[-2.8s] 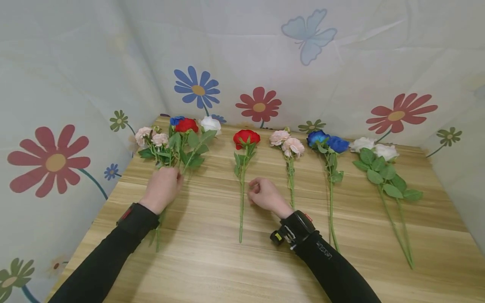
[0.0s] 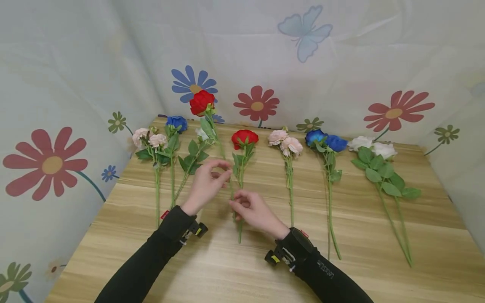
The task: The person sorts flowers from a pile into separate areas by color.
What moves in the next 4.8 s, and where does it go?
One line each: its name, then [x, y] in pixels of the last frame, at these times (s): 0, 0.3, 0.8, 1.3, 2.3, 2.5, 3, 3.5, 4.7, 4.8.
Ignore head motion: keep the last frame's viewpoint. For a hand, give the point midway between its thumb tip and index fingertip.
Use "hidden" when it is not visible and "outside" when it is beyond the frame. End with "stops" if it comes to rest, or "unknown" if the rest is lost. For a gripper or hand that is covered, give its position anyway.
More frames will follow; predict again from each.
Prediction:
red rose: [216, 139] [222, 142] [237, 152] [239, 160] [238, 166] stops
left hand: [236, 168] [241, 169] [236, 173] [229, 177] [237, 198] [242, 198] [248, 201] [250, 197] [201, 185] [195, 184]
right hand: [233, 202] [238, 204] [250, 206] [252, 212] [251, 220] [250, 220] [250, 219] [250, 215] [249, 185] [247, 183]

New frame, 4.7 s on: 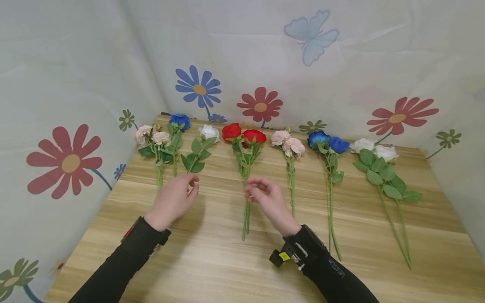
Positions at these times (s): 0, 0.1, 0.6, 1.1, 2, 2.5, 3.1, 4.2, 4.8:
white rose with leaves: [191, 169] [191, 169] [191, 169] [191, 169] [191, 169] [191, 169] [192, 169] [193, 170] [201, 160]
left hand: [204, 183] [198, 182] [181, 190] [181, 203] [177, 202] [181, 196] [182, 195] [190, 194] [201, 185]
right hand: [251, 184] [249, 182] [237, 179] [237, 184] [235, 187] [237, 187] [240, 185] [241, 186] [254, 181]

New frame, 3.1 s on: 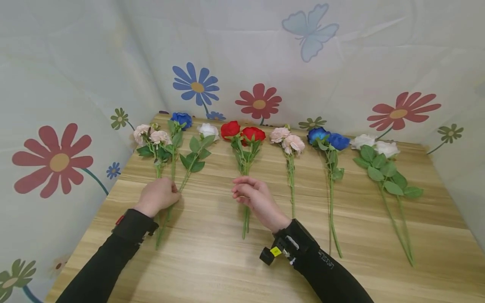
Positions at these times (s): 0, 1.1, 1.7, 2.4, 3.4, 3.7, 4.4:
white rose with leaves: [190, 167] [192, 169] [199, 159] [246, 141] [277, 156] [278, 156] [287, 153]
left hand: [181, 194] [189, 193] [200, 184] [245, 170] [269, 188] stops
right hand: [239, 183] [240, 185] [253, 179] [273, 168] [275, 169] [272, 173] [277, 172]

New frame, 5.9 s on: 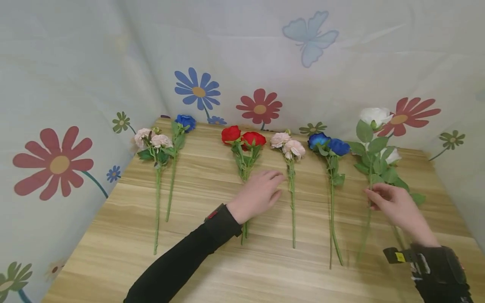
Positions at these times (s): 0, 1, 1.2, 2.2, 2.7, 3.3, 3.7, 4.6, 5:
white rose with leaves: [371, 173] [395, 187] [399, 189] [393, 187] stops
left hand: [286, 184] [287, 185] [288, 185] [277, 182] [263, 175] [225, 160] [199, 157] [179, 169] [181, 176]

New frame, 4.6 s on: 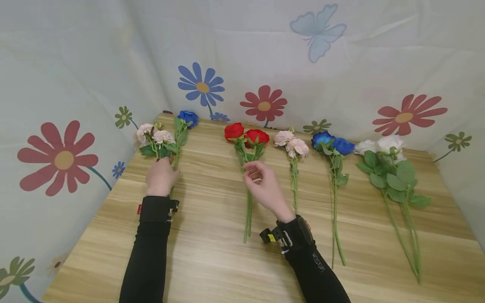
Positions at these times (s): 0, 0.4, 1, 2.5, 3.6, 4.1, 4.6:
blue rose: [178, 150] [180, 149] [194, 156] [233, 135] [246, 140] [246, 143] [250, 149]
left hand: [182, 165] [184, 173] [203, 177] [241, 167] [256, 172] stops
right hand: [247, 171] [248, 171] [252, 170] [265, 178] [249, 199] [250, 201] [254, 203]

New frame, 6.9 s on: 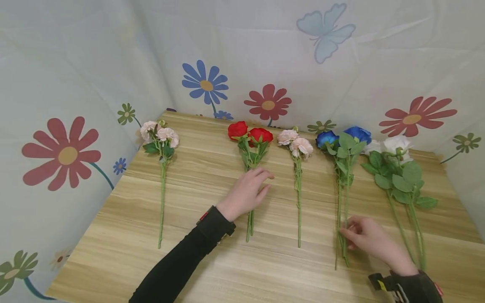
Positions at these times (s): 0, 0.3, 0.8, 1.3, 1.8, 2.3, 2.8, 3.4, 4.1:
left hand: [275, 181] [275, 181] [274, 181] [273, 181] [273, 181] [272, 181] [257, 177] [217, 173] [170, 171]
right hand: [341, 229] [343, 217] [337, 216] [337, 209] [335, 208] [338, 205] [336, 192] [286, 177] [255, 177]

